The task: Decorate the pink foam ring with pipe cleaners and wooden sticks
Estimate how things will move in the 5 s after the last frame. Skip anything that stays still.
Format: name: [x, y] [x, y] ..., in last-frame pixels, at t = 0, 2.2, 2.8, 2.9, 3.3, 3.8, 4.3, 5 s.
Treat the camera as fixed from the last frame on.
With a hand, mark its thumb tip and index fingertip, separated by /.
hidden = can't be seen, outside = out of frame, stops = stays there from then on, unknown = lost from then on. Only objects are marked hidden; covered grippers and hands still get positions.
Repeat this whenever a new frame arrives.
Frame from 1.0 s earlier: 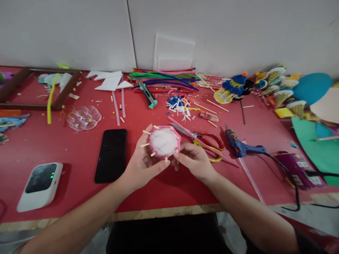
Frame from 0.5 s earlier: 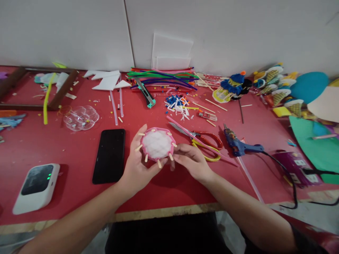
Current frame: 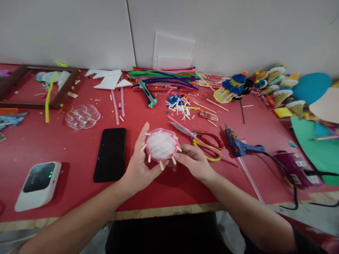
pink ring with white filling and wooden sticks: [161, 145] [144, 121] [147, 116] [144, 114] [152, 125] [154, 127] [154, 127] [149, 128]
blue hot glue gun: [239, 146] [253, 143] [199, 148] [197, 148] [189, 153] stops
left hand: [169, 162]/[157, 132] [148, 136]/[141, 129] [148, 129]/[142, 125] [147, 129]/[141, 126] [152, 138]/[144, 135] [152, 140]/[145, 139] [152, 140]/[144, 140] [156, 140]/[145, 124]
right hand: [173, 155]/[173, 160] [224, 142]/[220, 135] [196, 151]/[193, 145] [195, 152]/[192, 146] [189, 155]/[186, 149] [188, 155]/[185, 149] [187, 156]/[186, 150] [186, 156]/[183, 148]

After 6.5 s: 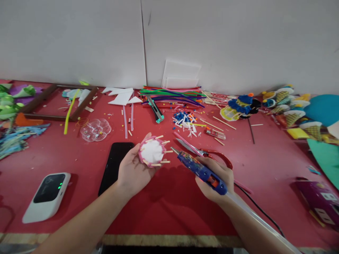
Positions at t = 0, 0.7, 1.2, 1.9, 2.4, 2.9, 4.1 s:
pink ring with white filling and wooden sticks: [152, 152] [153, 155] [154, 158] [154, 164] stops
blue hot glue gun: [202, 172] [198, 175] [195, 175] [202, 175] [202, 176] [201, 176] [202, 178]
left hand: [143, 145]/[150, 137] [138, 144]/[150, 138] [141, 143]/[154, 138] [144, 143]/[160, 148] [149, 147]/[162, 150] [150, 147]/[163, 150] [150, 145]/[166, 151]
right hand: [197, 172]/[195, 164] [192, 177]/[190, 171] [193, 177]/[190, 171] [201, 180]/[197, 173] [201, 179]/[199, 175] [201, 180]/[199, 176] [203, 182]/[199, 177]

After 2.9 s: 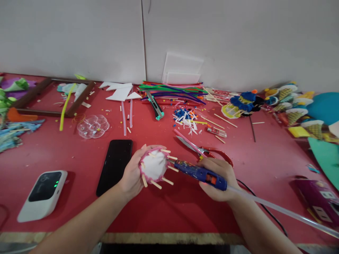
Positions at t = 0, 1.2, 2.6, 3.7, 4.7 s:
pink ring with white filling and wooden sticks: [154, 165] [155, 164] [149, 155] [152, 157] [155, 153]
blue hot glue gun: [201, 174] [202, 177] [246, 156] hidden [258, 160]
pink pipe cleaner: [197, 148] [197, 148] [197, 148] [303, 81] [207, 132]
left hand: [149, 145]/[162, 148] [150, 143]/[166, 149] [140, 144]/[154, 136] [142, 140]/[158, 135] [165, 166]/[160, 152]
right hand: [201, 179]/[199, 175] [203, 180]/[199, 176] [261, 158]/[240, 150] [250, 148]/[246, 144] [222, 150]/[217, 142]

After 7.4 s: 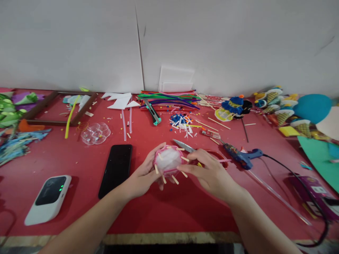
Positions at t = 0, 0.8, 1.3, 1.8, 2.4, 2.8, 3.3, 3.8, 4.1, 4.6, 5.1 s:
pink ring with white filling and wooden sticks: [168, 160] [166, 156] [166, 155] [169, 160] [168, 158] [169, 158] [170, 160] [170, 160] [170, 160] [173, 158] [175, 156]
pink pipe cleaner: [212, 161] [203, 150] [199, 149] [207, 155] [209, 156] [210, 153] [209, 151] stops
left hand: [166, 169]/[164, 143] [167, 165]/[162, 144] [166, 166]/[162, 146] [168, 170]/[166, 148] [169, 170]/[166, 149] [170, 168]/[169, 152] [171, 171]/[169, 153] [172, 171]/[169, 155] [172, 171]/[174, 164] [169, 181]/[173, 158] [173, 168]/[176, 160]
right hand: [193, 166]/[179, 170] [173, 177]/[169, 168] [195, 158]/[188, 149] [195, 176]/[178, 172] [179, 181]/[174, 173] [176, 174]/[174, 171] [176, 176]/[176, 175] [175, 177]/[176, 177] [175, 176]/[175, 178] [176, 172]/[174, 173] [178, 170]/[175, 168]

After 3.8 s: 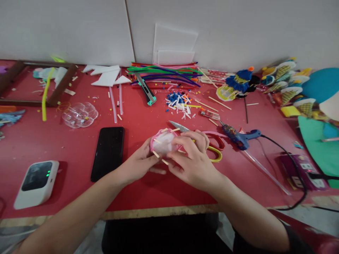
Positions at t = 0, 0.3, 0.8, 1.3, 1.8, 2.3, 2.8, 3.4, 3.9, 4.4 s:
pink ring with white filling and wooden sticks: [164, 143] [164, 143] [166, 141] [169, 139] [171, 138] [169, 138] [170, 138] [168, 135] [169, 137] [165, 138]
pink pipe cleaner: [205, 133] [205, 133] [205, 131] [206, 132] [208, 133] [209, 143] [208, 144] [210, 145] [210, 147] [206, 148]
left hand: [166, 155]/[163, 138] [166, 155]/[168, 147] [163, 164]/[167, 141] [166, 151]/[171, 143] [167, 152]/[175, 146] [165, 151]/[172, 143] [165, 152]/[173, 144] [165, 151]/[168, 140] [166, 151]/[168, 141] [163, 148]/[164, 143]
right hand: [169, 160]/[170, 160] [169, 159]/[169, 161] [170, 155]/[167, 156] [172, 153]/[168, 151] [170, 155]/[171, 156] [167, 156]/[168, 153] [167, 157]/[166, 151] [174, 151]/[169, 149] [173, 153]/[167, 154] [170, 157]/[161, 152]

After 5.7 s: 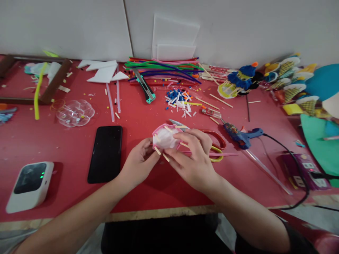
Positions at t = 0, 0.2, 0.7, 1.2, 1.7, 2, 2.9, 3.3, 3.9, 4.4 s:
pink ring with white filling and wooden sticks: [166, 138] [166, 138] [176, 135] [164, 145] [165, 144] [166, 143] [166, 143] [166, 143] [167, 142] [163, 149]
pink pipe cleaner: [210, 155] [210, 154] [218, 153] [221, 157] [212, 157] [214, 155] [213, 154] [213, 155] [199, 151] [194, 154]
left hand: [163, 150]/[164, 147] [164, 150]/[165, 144] [157, 148]/[156, 130] [166, 166]/[154, 153] [169, 173]/[160, 163] [173, 181]/[164, 163] [173, 180]/[163, 159] [171, 175]/[162, 155] [150, 149]/[157, 152] [149, 148]/[156, 150]
right hand: [169, 152]/[167, 153] [169, 152]/[168, 154] [175, 147]/[174, 148] [174, 163]/[172, 155] [169, 174]/[168, 176] [172, 177]/[171, 179] [171, 176]/[172, 179] [169, 171]/[171, 179] [189, 144]/[186, 150] [188, 129]/[182, 130]

